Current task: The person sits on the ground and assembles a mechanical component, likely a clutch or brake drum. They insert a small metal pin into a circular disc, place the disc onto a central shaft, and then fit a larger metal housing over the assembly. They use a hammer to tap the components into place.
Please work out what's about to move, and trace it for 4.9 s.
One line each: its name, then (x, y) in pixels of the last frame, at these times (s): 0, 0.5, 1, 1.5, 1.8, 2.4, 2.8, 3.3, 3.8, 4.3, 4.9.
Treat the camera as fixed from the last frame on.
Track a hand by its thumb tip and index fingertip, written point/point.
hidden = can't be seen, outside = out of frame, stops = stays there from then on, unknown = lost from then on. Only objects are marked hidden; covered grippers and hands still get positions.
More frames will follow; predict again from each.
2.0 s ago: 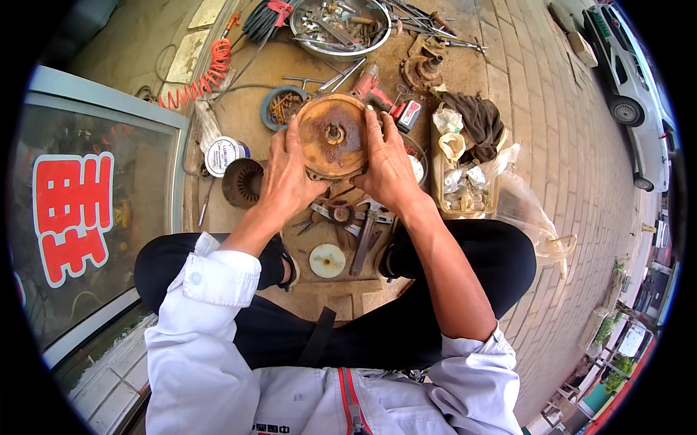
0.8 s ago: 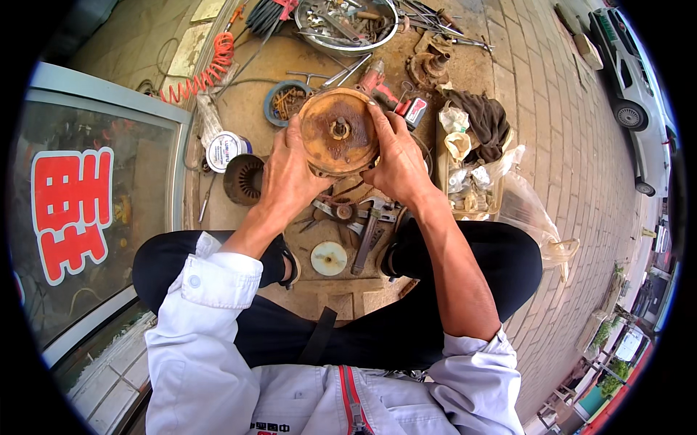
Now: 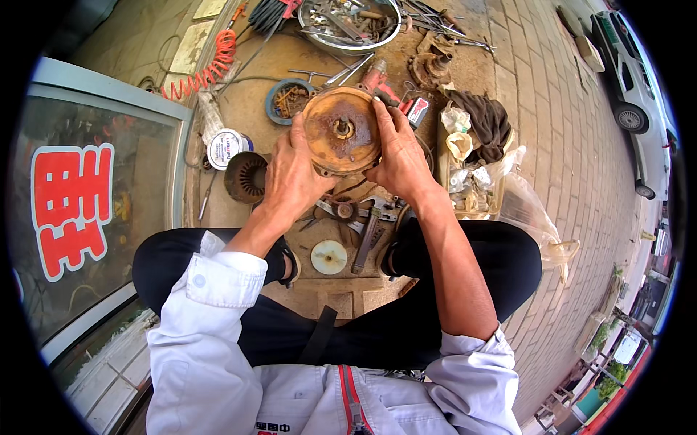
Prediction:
left hand: (333, 173)/(293, 110) (332, 174)/(293, 114) (332, 174)/(293, 115) (331, 174)/(292, 115) (333, 174)/(295, 114) (333, 173)/(292, 112) (323, 173)/(291, 112) (327, 173)/(292, 115) (330, 174)/(292, 116) (322, 124)/(317, 122) (324, 136)/(319, 130)
right hand: (373, 169)/(380, 100) (375, 171)/(378, 100) (374, 173)/(379, 102) (372, 171)/(386, 102) (373, 170)/(386, 101) (371, 169)/(385, 102) (371, 162)/(381, 99) (370, 160)/(382, 97) (370, 167)/(385, 100) (359, 231)/(376, 230) (359, 233)/(370, 233)

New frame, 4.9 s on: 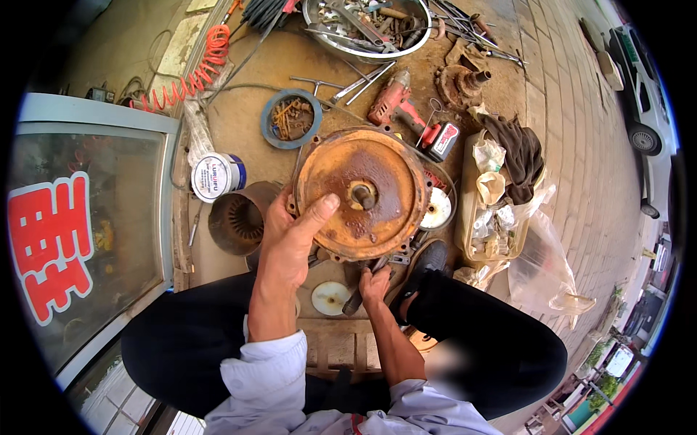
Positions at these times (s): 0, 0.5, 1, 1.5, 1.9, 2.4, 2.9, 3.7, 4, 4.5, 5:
rusty round motor housing with shaft: (360, 195) (361, 191) (366, 193) (370, 191) (362, 185) (367, 176) (365, 172) (361, 183) (361, 183) (362, 181) (368, 178)
claw hammer with wooden handle: (370, 278) (386, 305) (452, 250) (386, 204) (432, 263) (421, 326) (366, 316) hidden hidden hidden hidden
left hand: (335, 197)/(328, 176) (351, 198)/(340, 174) (352, 197)/(341, 182) (353, 196)/(340, 177) (341, 188)/(336, 166) (347, 181)/(345, 163) (342, 174)/(338, 161) (348, 179)/(347, 157) (348, 178)/(346, 159) (344, 177)/(349, 163) (353, 175)/(350, 158)
right hand: (366, 268)/(378, 267) (379, 277)/(394, 262) (474, 259)/(467, 257) (433, 217)/(450, 218) (444, 254)/(458, 266) (417, 293)/(434, 298) (359, 311)/(368, 307) (384, 171)/(385, 156) (386, 174)/(391, 162) (380, 173)/(387, 159) (379, 185)/(394, 175)

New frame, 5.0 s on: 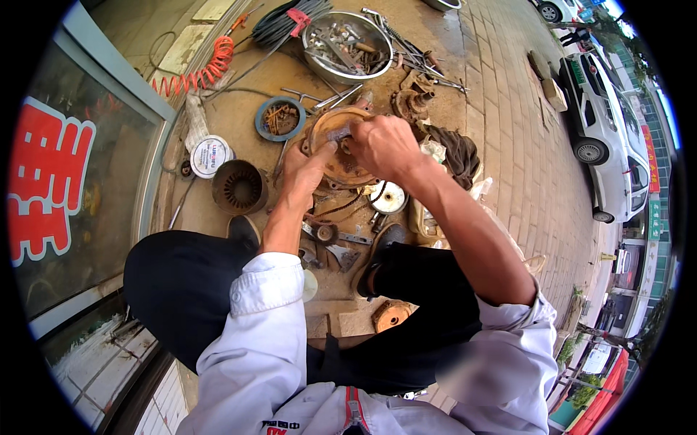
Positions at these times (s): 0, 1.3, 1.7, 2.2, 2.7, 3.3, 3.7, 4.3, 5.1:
rusty round motor housing with shaft: (344, 147) (337, 149) (329, 151) (341, 144) (335, 145) (338, 144) (340, 146) (334, 141) (342, 156)
claw hammer with wooden handle: hidden (295, 279) (295, 279) (295, 279) (295, 279) (295, 279) (293, 280) (341, 261) (394, 256)
left hand: (334, 145)/(330, 137) (319, 147)/(315, 144) (319, 146)/(316, 144) (329, 183)/(306, 117) (321, 186)/(300, 118) (319, 182)/(302, 117) (325, 185)/(299, 122) (317, 183)/(297, 116) (329, 192)/(353, 110)
right hand: (353, 147)/(362, 142) (315, 121)/(315, 142) (326, 114)/(328, 127) (365, 172)/(391, 114) (360, 173)/(368, 119) (371, 200)/(387, 184) (278, 280)/(291, 290) (317, 238)/(318, 243) (359, 225)/(349, 232)

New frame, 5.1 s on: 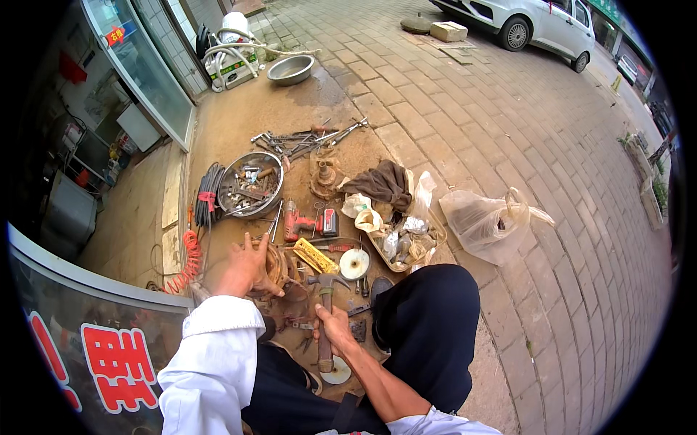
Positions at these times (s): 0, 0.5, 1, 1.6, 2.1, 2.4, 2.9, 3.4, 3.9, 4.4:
claw hammer with wooden handle: (325, 319) (326, 307) (313, 311) (311, 303) (307, 301) (306, 299) (318, 297) (332, 288) (318, 290) (306, 296)
left hand: (280, 297)/(262, 234) (274, 291)/(263, 233) (273, 290)/(260, 234) (269, 292)/(262, 236) stops
right hand: (317, 305)/(315, 314) (323, 294)/(317, 307) (309, 297)/(308, 311) (305, 295)/(303, 309) (297, 292)/(295, 308) (296, 289)/(292, 307) (317, 284)/(308, 299) (344, 276)/(326, 285) (315, 279)/(307, 298) (295, 291)/(293, 310)

